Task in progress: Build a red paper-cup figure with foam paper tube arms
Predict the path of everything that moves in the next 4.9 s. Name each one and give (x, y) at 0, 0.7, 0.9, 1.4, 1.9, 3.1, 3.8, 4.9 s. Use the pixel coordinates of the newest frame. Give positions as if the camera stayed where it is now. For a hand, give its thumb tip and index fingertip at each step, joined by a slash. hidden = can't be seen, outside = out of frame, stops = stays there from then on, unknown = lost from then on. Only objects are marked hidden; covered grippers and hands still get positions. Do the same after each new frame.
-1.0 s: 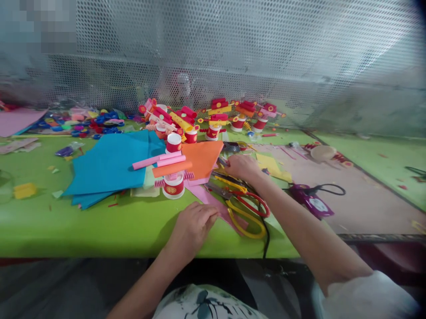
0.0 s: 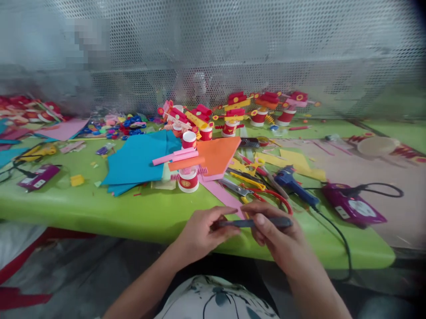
grey pen-style craft knife: (256, 223) (286, 203) (260, 197) (250, 190) (247, 194) (257, 193) (235, 206) (215, 211)
small clear knife cap: hidden (198, 212) (183, 205) hidden hidden hidden hidden (184, 205)
red paper-cup figure with orange and pink tubes: (188, 171) (188, 171) (188, 171) (188, 171) (188, 170) (205, 175) (195, 167) (192, 166)
left hand: (239, 230)/(237, 221) (207, 217)/(202, 217) (194, 205)/(191, 207) (162, 174)/(149, 186) (186, 186)/(186, 164) (205, 191)/(203, 171) (193, 184)/(190, 159) (198, 225)/(184, 169)
right hand: (256, 214)/(246, 209) (289, 190)/(270, 195) (257, 190)/(244, 191) (243, 182)/(238, 176) (237, 187)/(233, 177) (247, 183)/(243, 173) (224, 204)/(220, 190) (203, 208)/(208, 211)

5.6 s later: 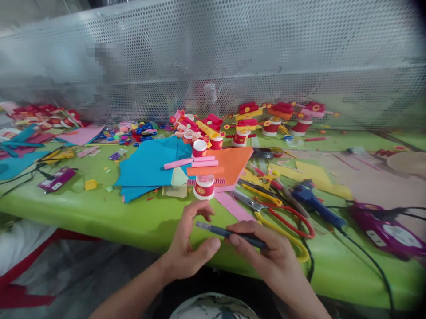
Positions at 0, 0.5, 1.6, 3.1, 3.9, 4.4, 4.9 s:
grey pen-style craft knife: (236, 236) (234, 221) (247, 186) (226, 191) (222, 191) stops
left hand: (215, 239)/(208, 204) (219, 233)/(215, 233) (203, 176)/(200, 171) (205, 178)/(199, 170) stops
right hand: (230, 238)/(228, 233) (226, 221)/(223, 219) (228, 180)/(231, 172) (211, 183)/(209, 176) (209, 183)/(205, 177) stops

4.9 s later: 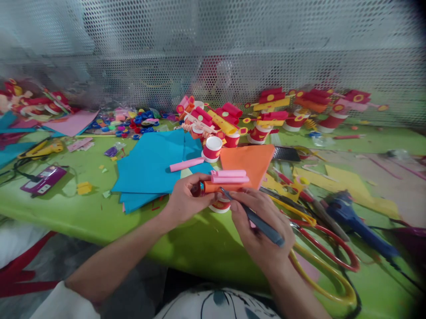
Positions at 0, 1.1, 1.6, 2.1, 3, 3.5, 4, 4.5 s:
grey pen-style craft knife: (254, 219) (259, 220) (271, 214) (266, 212) (258, 213) (271, 214) (346, 236) (280, 224)
left hand: (221, 196)/(215, 181) (222, 196)/(216, 182) (226, 196)/(215, 185) (229, 198)/(216, 185) (230, 200)/(216, 185) (225, 195)/(216, 185) (222, 194)/(212, 179) (208, 179)/(211, 183)
right hand: (233, 202)/(231, 199) (236, 202)/(235, 197) (243, 198)/(242, 197) (240, 198)/(239, 195) (233, 199)/(231, 198) (243, 200)/(242, 198) (306, 207)/(300, 214) (263, 212)/(262, 219)

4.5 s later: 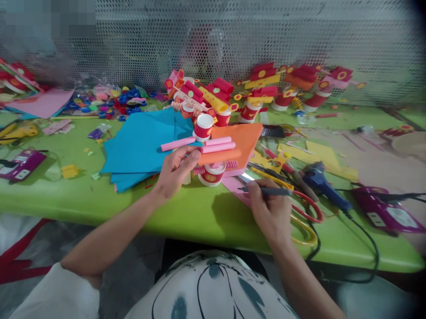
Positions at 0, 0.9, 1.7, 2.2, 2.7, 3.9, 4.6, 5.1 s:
grey pen-style craft knife: (265, 191) (261, 188) (265, 195) (207, 188) (201, 184) (254, 177) (252, 178) (256, 178)
left hand: (200, 150)/(204, 157) (203, 152)/(205, 156) (89, 125)/(124, 129) (180, 191)/(182, 185) (179, 193)/(183, 185) (218, 165)/(204, 152) (217, 166)/(210, 154) (222, 166)/(210, 154)
right hand: (251, 181)/(249, 188) (247, 180)/(248, 189) (244, 184)/(244, 187) (193, 185)/(194, 186) (188, 182)/(190, 183) (230, 166)/(231, 164) (228, 167)/(229, 165) (231, 167)/(232, 165)

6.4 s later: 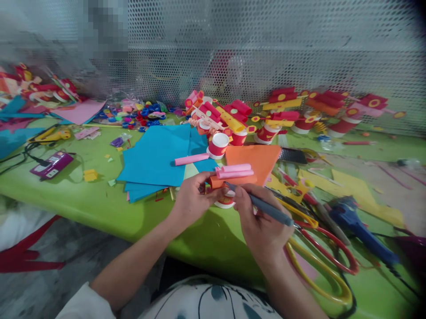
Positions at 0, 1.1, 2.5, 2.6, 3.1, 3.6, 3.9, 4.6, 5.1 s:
grey pen-style craft knife: (261, 205) (259, 203) (266, 206) (271, 209) (271, 211) (263, 205) (258, 204) (263, 206) (263, 206)
right hand: (236, 190)/(237, 190) (235, 189)/(237, 188) (246, 193)/(247, 194) (248, 192)/(249, 194) (245, 195)/(248, 195) (241, 191)/(244, 192) stops

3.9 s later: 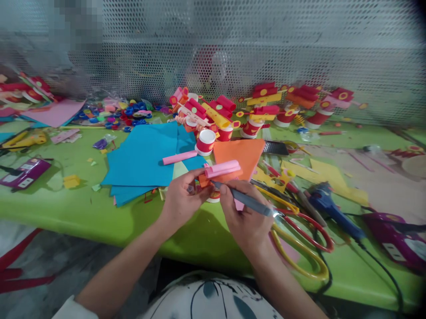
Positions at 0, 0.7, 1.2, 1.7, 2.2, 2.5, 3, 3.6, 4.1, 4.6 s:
grey pen-style craft knife: (242, 197) (248, 198) (247, 198) (288, 220) (334, 198) (317, 247) (305, 283) outside (336, 299) (304, 269)
small clear knife cap: hidden hidden hidden hidden hidden (194, 223) (263, 244) (283, 259) (289, 260) (266, 242)
left hand: (221, 187)/(213, 172) (223, 188)/(215, 174) (221, 187)/(214, 172) (218, 189)/(207, 169) (176, 172)/(177, 156) (190, 202)/(191, 189) (260, 225)/(261, 218) (295, 268)/(289, 217) (275, 257)/(296, 214) (262, 244)/(256, 204)
right hand: (223, 186)/(225, 188) (227, 185)/(229, 186) (225, 186)/(227, 187) (259, 200)/(264, 192) (330, 202)/(320, 186) (308, 248)/(309, 233) (304, 288)/(307, 281) (349, 311)/(362, 316) (326, 292)/(325, 288) (306, 267)/(300, 261)

